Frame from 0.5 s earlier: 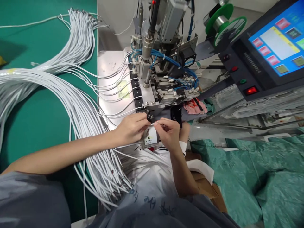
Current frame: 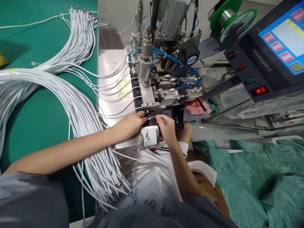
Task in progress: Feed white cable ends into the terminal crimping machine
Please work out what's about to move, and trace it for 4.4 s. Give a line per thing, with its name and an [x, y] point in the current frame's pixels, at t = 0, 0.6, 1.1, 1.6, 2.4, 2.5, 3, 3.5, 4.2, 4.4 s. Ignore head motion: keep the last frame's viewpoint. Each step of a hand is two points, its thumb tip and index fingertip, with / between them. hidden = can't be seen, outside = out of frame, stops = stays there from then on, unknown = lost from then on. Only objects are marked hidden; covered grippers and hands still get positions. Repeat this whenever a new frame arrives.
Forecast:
white cable: [150, 118] [150, 118] [150, 118] [150, 118] [145, 119] [143, 116] [125, 119] stops
white cable: hidden hidden hidden hidden hidden hidden [149, 143] [153, 134] [154, 130] [154, 128]
left hand: [141, 123]/[143, 124] [145, 122]/[150, 120] [144, 122]/[150, 118] [143, 122]/[148, 118] [135, 123]/[134, 125] [135, 122]/[134, 122] [158, 152]/[158, 144] [156, 136]/[156, 136] [151, 132]/[150, 134] [147, 130]/[150, 128]
right hand: [157, 117]/[154, 118] [154, 116]/[153, 117] [153, 116]/[153, 118] [153, 116]/[153, 118] [159, 114]/[158, 119] [163, 121]/[160, 124] [147, 150]/[147, 151] [156, 132]/[154, 132] [156, 128]/[153, 132] [156, 127]/[154, 132]

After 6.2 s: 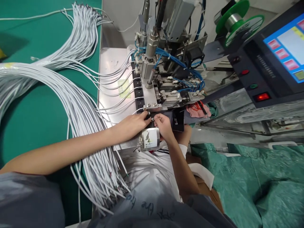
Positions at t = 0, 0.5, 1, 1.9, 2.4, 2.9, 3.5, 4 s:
white cable: [152, 119] [146, 120] [127, 113] stops
white cable: hidden hidden [140, 150] [154, 125] [155, 125] [154, 119] stops
left hand: [143, 123]/[151, 119] [134, 123]/[137, 124] [152, 132]/[151, 130] [152, 127]/[158, 128] [147, 125]/[151, 125] [145, 125]/[151, 123] [140, 124]/[152, 119] [140, 123]/[152, 119]

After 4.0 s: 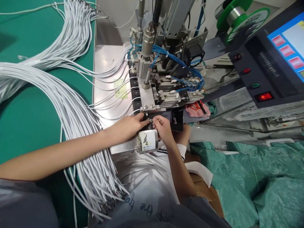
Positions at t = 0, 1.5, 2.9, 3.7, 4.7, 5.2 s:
white cable: [150, 120] [146, 123] [146, 122] [146, 123] [117, 118] hidden
left hand: [138, 125]/[150, 120] [133, 128]/[133, 130] [134, 127]/[134, 128] [135, 126]/[134, 127] [150, 134]/[151, 132] [146, 132]/[153, 132]
right hand: [153, 118]/[153, 122] [152, 117]/[154, 123] [153, 116]/[153, 123] [163, 121]/[159, 121] [150, 133]/[149, 135] [156, 128]/[155, 130]

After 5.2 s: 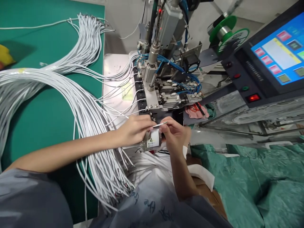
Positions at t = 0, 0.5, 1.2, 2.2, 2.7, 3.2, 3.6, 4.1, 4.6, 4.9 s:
white cable: [157, 125] [156, 124] [155, 122] [154, 118] [154, 119] [150, 120] [141, 111] [125, 117] hidden hidden
white cable: hidden hidden hidden hidden hidden hidden hidden [123, 155] [156, 124] [157, 122]
left hand: [153, 127]/[158, 127] [151, 125]/[155, 127] [151, 123]/[153, 125] [145, 124]/[152, 121] [145, 123]/[151, 121] [140, 123]/[139, 126] [134, 116]/[138, 112] [155, 136]/[149, 137] [156, 126]/[160, 124] [156, 123]/[159, 124]
right hand: [161, 123]/[160, 125] [158, 124]/[156, 128] [157, 120]/[158, 130] [156, 118]/[155, 121] [156, 117]/[155, 119] [156, 117]/[157, 121] [139, 145]/[137, 147] [124, 149]/[122, 144] [157, 125]/[158, 123] [160, 122]/[157, 122]

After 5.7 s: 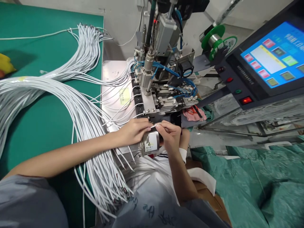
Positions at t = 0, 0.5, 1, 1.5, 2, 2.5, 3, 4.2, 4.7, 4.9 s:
white cable: [153, 126] [153, 125] [153, 126] [152, 126] [153, 126] [151, 122] [153, 123] [140, 116] [124, 116] hidden
left hand: [150, 128]/[155, 129] [148, 128]/[151, 129] [148, 127]/[150, 129] [151, 129]/[152, 130] [151, 129]/[151, 129] [142, 126]/[147, 124] [142, 127]/[151, 124] [138, 124]/[138, 122] [146, 126]/[151, 127] [149, 124]/[153, 125]
right hand: [156, 125]/[154, 129] [156, 124]/[155, 133] [156, 124]/[157, 135] [156, 124]/[153, 132] [156, 122]/[155, 131] [155, 122]/[154, 124] [154, 122]/[154, 126] unknown

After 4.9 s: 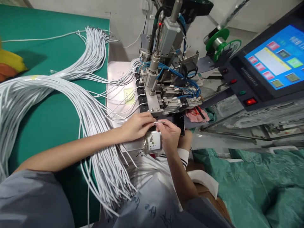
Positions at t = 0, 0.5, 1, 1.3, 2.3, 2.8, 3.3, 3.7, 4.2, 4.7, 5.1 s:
white cable: [156, 122] [156, 124] [156, 124] [157, 122] [157, 121] [156, 121] [153, 123] [142, 114] [130, 117] hidden hidden
white cable: hidden hidden hidden hidden hidden hidden hidden [131, 156] [156, 130] [158, 122] [158, 124]
left hand: [153, 123]/[157, 124] [153, 125]/[156, 129] [149, 125]/[152, 125] [153, 125]/[156, 125] [146, 126]/[155, 123] [146, 127]/[152, 124] [142, 128]/[140, 129] [139, 121]/[141, 116] [158, 130]/[160, 123] [153, 122]/[153, 123] [153, 124]/[158, 126]
right hand: [158, 122]/[156, 121] [158, 124]/[155, 127] [158, 124]/[160, 133] [159, 122]/[157, 127] [158, 122]/[158, 125] [157, 119]/[157, 125] [167, 120]/[165, 126] [134, 155]/[132, 151] [153, 134]/[152, 135] [161, 121]/[158, 121] [160, 124]/[156, 124]

